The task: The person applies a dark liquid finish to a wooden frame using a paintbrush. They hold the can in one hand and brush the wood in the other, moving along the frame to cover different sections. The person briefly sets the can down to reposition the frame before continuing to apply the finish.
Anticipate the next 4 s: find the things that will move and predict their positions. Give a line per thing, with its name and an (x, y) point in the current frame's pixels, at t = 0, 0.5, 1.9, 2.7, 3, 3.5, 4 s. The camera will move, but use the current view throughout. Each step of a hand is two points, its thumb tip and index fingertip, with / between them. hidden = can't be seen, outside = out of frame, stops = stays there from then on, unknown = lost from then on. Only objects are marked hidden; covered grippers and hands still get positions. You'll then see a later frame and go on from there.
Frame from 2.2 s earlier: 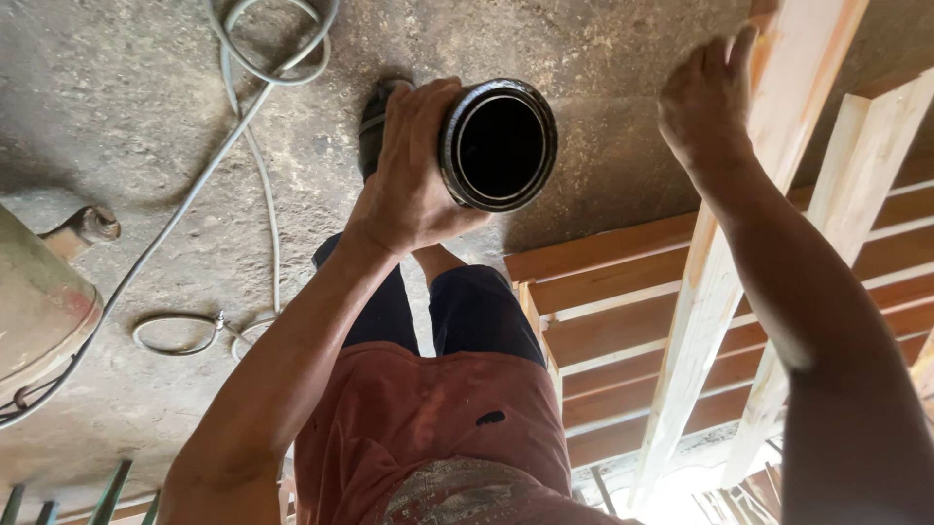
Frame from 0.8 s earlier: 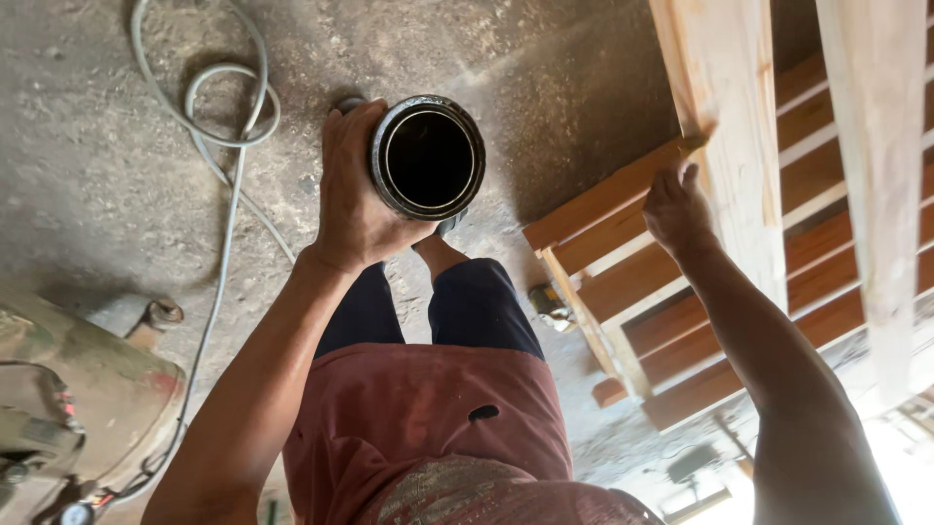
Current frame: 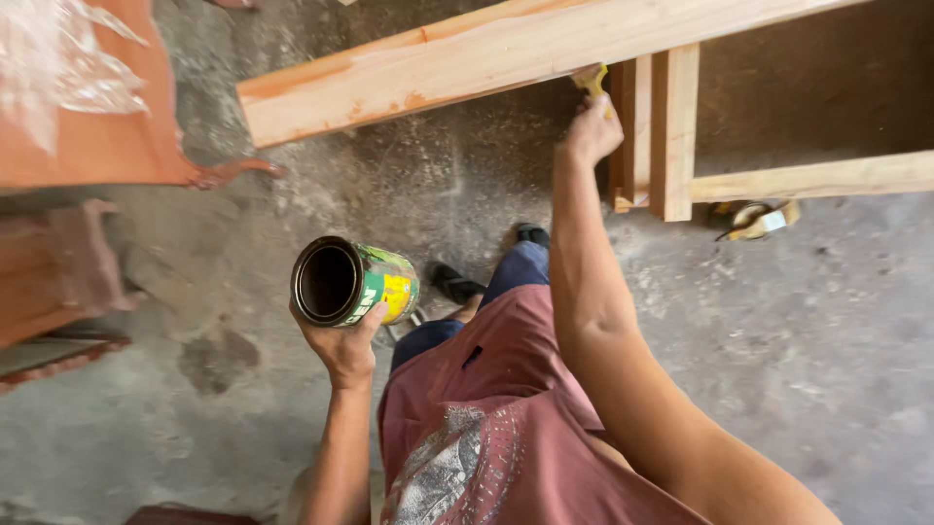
green and yellow can: (355, 283) (325, 275) (449, 177) (469, 174) (471, 169) (450, 180) (403, 203)
yellow paintbrush with white bristles: (593, 83) (543, 95) (622, 84) (678, 73) (687, 56) (646, 72) (687, 60)
left hand: (378, 303)/(312, 275) (348, 298)/(279, 256) (470, 214)/(412, 137) (486, 212)/(431, 133) (489, 209)/(433, 131) (471, 216)/(405, 139) (427, 239)/(362, 171)
right hand: (596, 98)/(581, 99) (560, 106)/(546, 105) (632, 97)/(622, 93) (698, 84)/(688, 77) (712, 74)/(703, 70) (671, 82)/(658, 81) (696, 83)/(683, 80)

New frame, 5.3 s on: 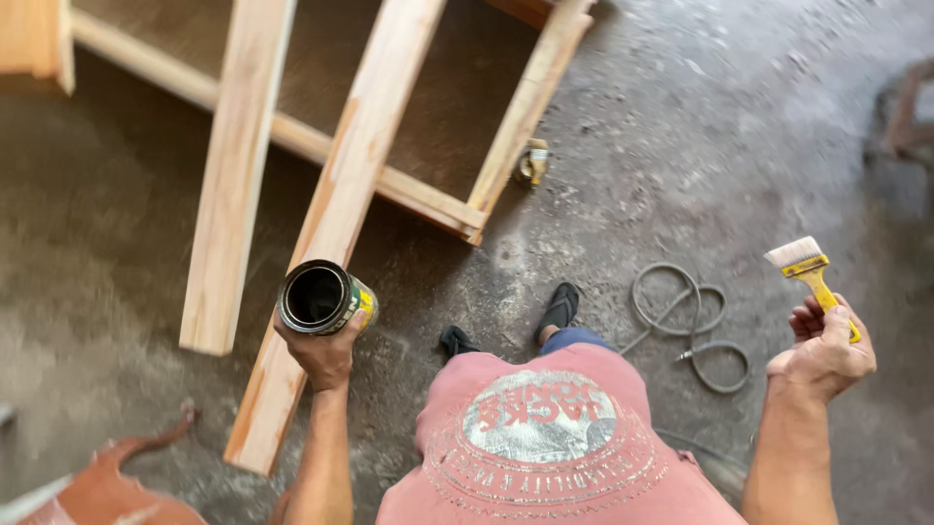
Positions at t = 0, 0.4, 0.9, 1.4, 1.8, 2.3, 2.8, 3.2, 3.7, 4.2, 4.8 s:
green and yellow can: (327, 299) (483, 176) (784, 25) outside outside outside outside outside outside outside outside
yellow paintbrush with white bristles: (810, 277) outside outside outside outside outside outside outside outside outside outside
left hand: (364, 310)/(289, 293) (511, 200)/(448, 159) (786, 77)/outside outside outside outside outside outside outside outside outside
right hand: (839, 312)/(835, 296) outside outside outside outside outside outside outside outside outside outside

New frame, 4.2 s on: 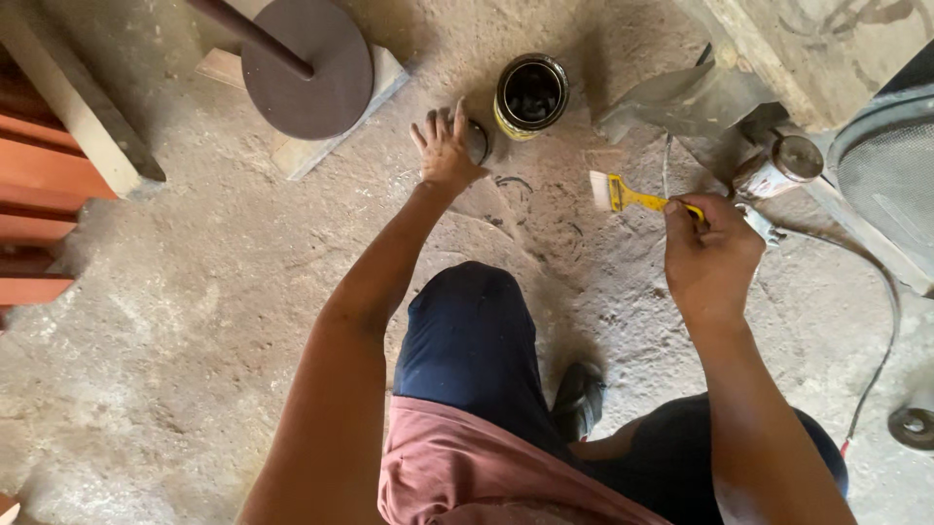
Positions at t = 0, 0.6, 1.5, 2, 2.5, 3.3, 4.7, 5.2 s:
yellow paintbrush with white bristles: (633, 197) (632, 203) (521, 78) (511, 78) (511, 78) hidden hidden hidden
dark round can lid: (471, 141) (512, 93) (518, 93) (518, 93) (518, 93) hidden hidden hidden
left hand: (490, 173)/(458, 94) (520, 133)/(486, 57) (512, 196)/(476, 130) (528, 290)/(547, 235) outside outside outside unknown
right hand: (673, 203)/(675, 202) (665, 205)/(669, 203) (549, 114)/(549, 119) (537, 267)/(556, 238) outside outside outside unknown

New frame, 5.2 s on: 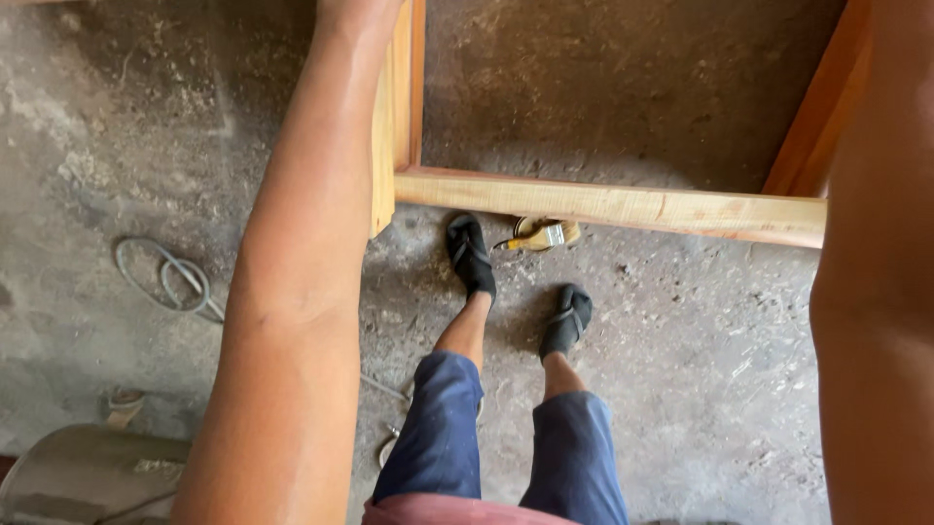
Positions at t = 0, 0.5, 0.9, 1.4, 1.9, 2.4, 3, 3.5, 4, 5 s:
long pale wooden plank: (767, 457) (585, 63) (572, 139) hidden hidden hidden hidden hidden (340, 183) (661, 133)
stained paintbrush with tan bristles: (541, 236) (541, 236) (541, 236) (541, 236) (580, 253) (618, 289) (572, 271) (543, 234) (581, 272) (915, 169)
gold round can lid: (536, 227) (536, 227) (536, 227) (536, 227) (536, 227) (543, 223) (493, 262) (481, 233) stops

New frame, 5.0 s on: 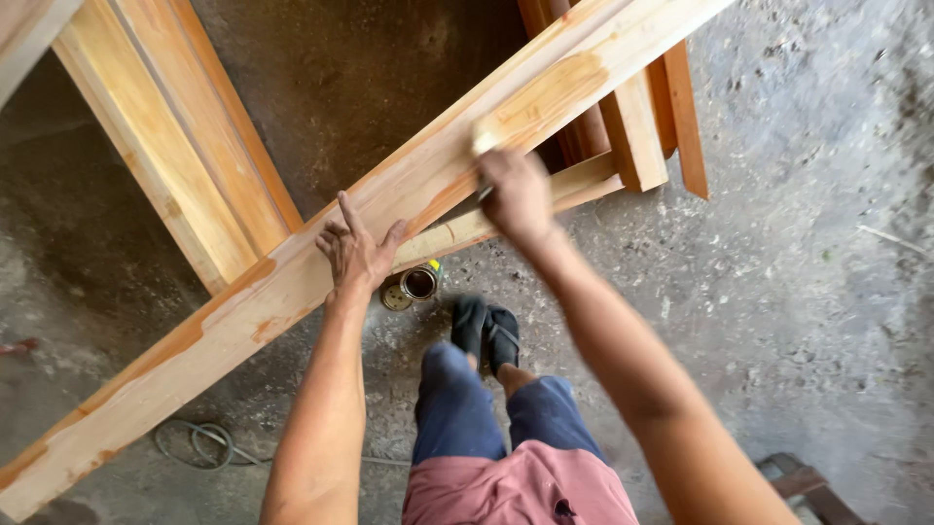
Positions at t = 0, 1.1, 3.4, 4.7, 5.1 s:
long pale wooden plank: (416, 182) outside stops
stained paintbrush with tan bristles: (485, 153) outside outside outside outside
left hand: (402, 222)/(335, 193) (450, 277)/(400, 253) (802, 203)/(751, 198) (809, 162)/(758, 157) (837, 126)/(783, 125)
right hand: (502, 147)/(496, 146) outside outside outside outside

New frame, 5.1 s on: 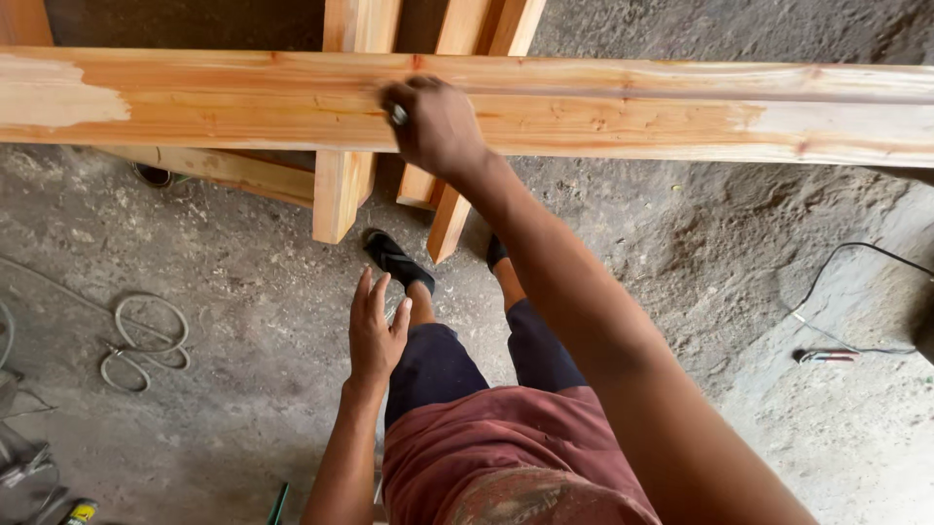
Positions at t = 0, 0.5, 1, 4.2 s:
stained paintbrush with tan bristles: (397, 105) (601, 72) (849, 89) (655, 240)
left hand: (407, 299)/(384, 273) (415, 290)/(390, 263) (441, 263)/(424, 232) (300, 392)/(267, 372)
right hand: (423, 113)/(412, 105) (602, 64)/(600, 69) (846, 71)/(862, 67) (674, 245)/(680, 228)

